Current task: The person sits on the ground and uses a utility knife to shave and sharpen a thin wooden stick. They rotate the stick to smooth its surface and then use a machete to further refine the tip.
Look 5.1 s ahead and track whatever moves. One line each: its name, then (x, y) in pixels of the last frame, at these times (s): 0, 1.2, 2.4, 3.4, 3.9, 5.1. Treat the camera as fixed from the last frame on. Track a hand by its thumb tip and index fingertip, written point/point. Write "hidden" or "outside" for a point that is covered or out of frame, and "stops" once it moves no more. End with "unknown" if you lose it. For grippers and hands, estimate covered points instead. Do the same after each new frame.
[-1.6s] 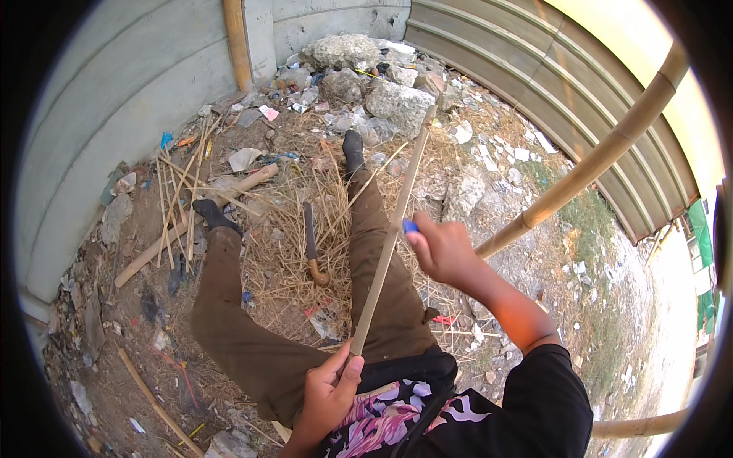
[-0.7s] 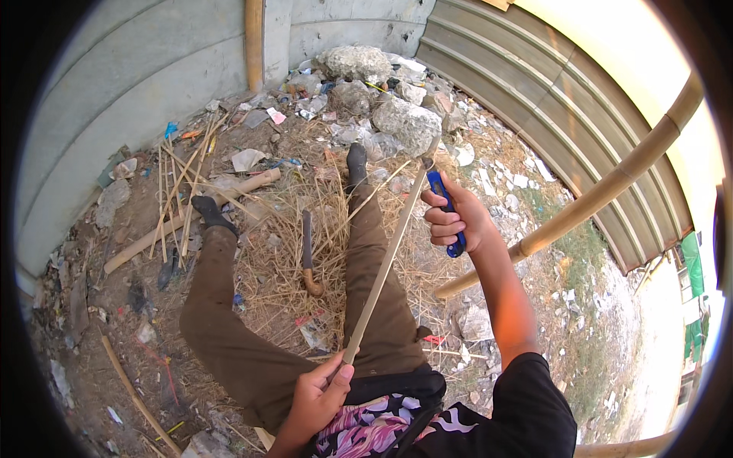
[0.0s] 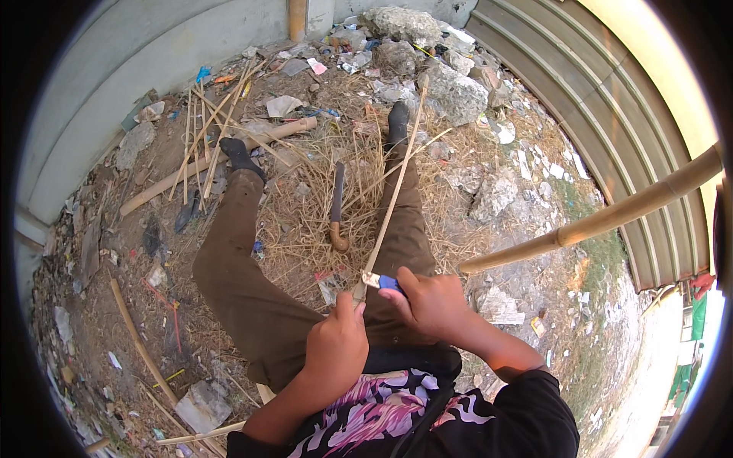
blue utility knife: (389, 284) (399, 234) (395, 270) (387, 273) (390, 269) (426, 169)
left hand: (363, 312)/(352, 308) (364, 312)/(356, 313) (367, 314)/(357, 314) (365, 315)/(355, 308) (365, 314)/(356, 315) (352, 331)/(343, 322)
right hand: (387, 290)/(411, 284) (389, 256)/(419, 257) (391, 288)/(417, 271) (389, 289)/(407, 272) (388, 282)/(409, 267) (426, 177)/(448, 178)

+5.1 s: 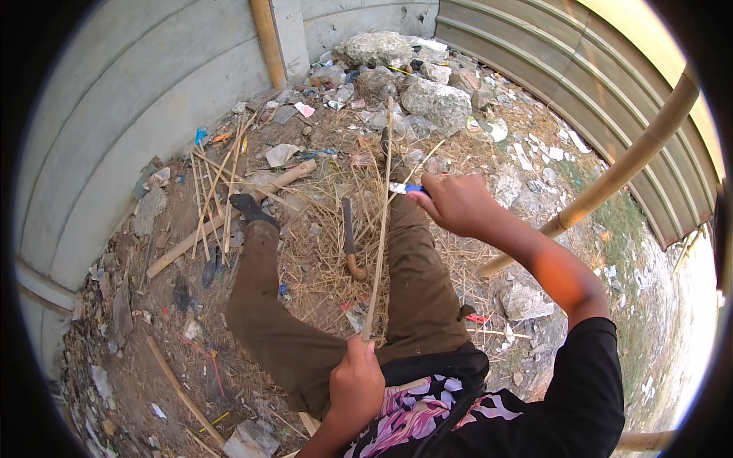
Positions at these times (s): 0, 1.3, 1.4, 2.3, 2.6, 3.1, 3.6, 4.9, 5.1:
long thin bamboo strip: (385, 218) (384, 239) (381, 242) (367, 249) (405, 270) (387, 261) (348, 264) (286, 234) (270, 240)
blue utility knife: (413, 189) (412, 178) (402, 203) (446, 179) (461, 172) (448, 190) (407, 203) (354, 293) (353, 256)
left hand: (373, 350)/(364, 343) (360, 364)/(348, 355) (357, 363)/(345, 356) (346, 370)/(337, 364) (362, 375)/(355, 378) (337, 382)/(335, 393) (309, 382)/(316, 392) (281, 250)/(296, 273) (266, 255)/(280, 275)
right hand: (413, 196)/(436, 192) (411, 186)/(432, 182) (405, 205)/(426, 197) (466, 153)/(464, 171) (441, 167)/(442, 166) (423, 190)/(420, 202) (402, 200)/(399, 189) (357, 285)/(346, 276) (353, 272)/(348, 261)

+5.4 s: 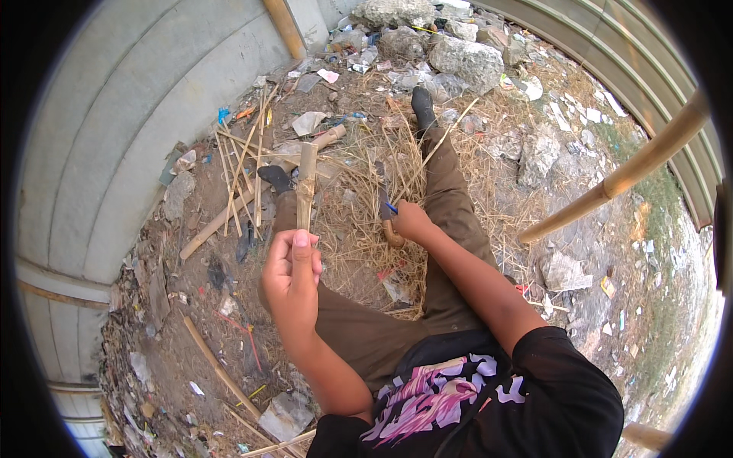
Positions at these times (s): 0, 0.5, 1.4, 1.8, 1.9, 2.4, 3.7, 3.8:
long thin bamboo strip: (304, 218) (289, 271) (245, 298) (303, 249) (321, 235) (336, 211) (369, 168) (370, 165)
blue utility knife: (392, 210) (405, 231) stops
machete with wooden handle: (384, 202) (381, 204) (383, 174) (351, 190) (342, 204) (333, 234) (341, 217) (356, 261)
left hand: (301, 232)/(313, 243) (330, 334)/(286, 307) (261, 319)/(279, 323) (306, 272)/(324, 285) (322, 267)/(337, 286) (341, 284)/(356, 311) (365, 300)/(377, 331) (364, 303)/(376, 333)
right hand: (395, 220)/(402, 206) (394, 252)/(388, 234) (385, 193)/(387, 200) (360, 232)/(371, 242) (354, 250)/(361, 252) (373, 245)/(378, 237) (410, 187)/(417, 178) (411, 194)/(417, 183)

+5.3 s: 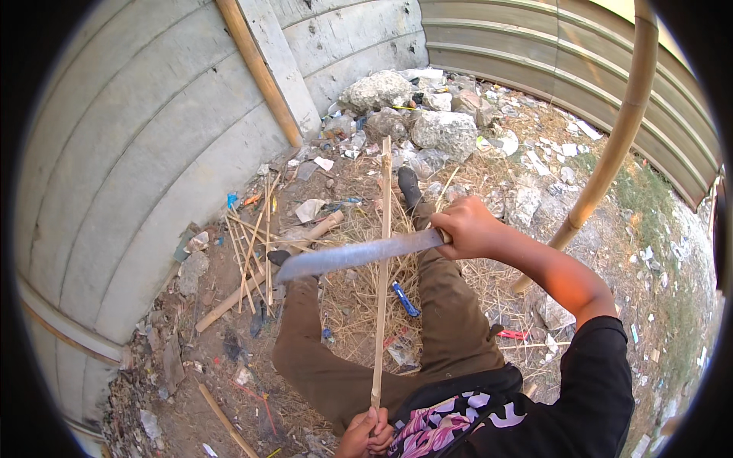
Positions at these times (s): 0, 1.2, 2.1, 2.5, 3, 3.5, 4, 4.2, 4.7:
long thin bamboo strip: (381, 292) (367, 314) (387, 299) (347, 304) (339, 293) (341, 297) (332, 286) stops
blue utility knife: (404, 299) (404, 299) (404, 299) (404, 299) (402, 295) (391, 258) (368, 272) (356, 300) (351, 290)
machete with wooden handle: (372, 251) (427, 241) (428, 157) (390, 294) (364, 316) stops
left hand: (374, 411)/(379, 429) (369, 385)/(380, 397) (378, 406)/(385, 423) (351, 365)/(367, 379) (344, 338)/(361, 338) (337, 334)/(351, 323) (335, 330)/(351, 343) (337, 330)/(352, 349) (335, 331)/(349, 351)
right hand: (440, 239)/(446, 232) (441, 291)/(451, 297) (465, 192)/(472, 196) (398, 301)/(407, 301) (408, 321)/(411, 311) (394, 258)/(392, 267) (370, 279)/(377, 285) (358, 307)/(370, 299) (351, 297)/(371, 290)

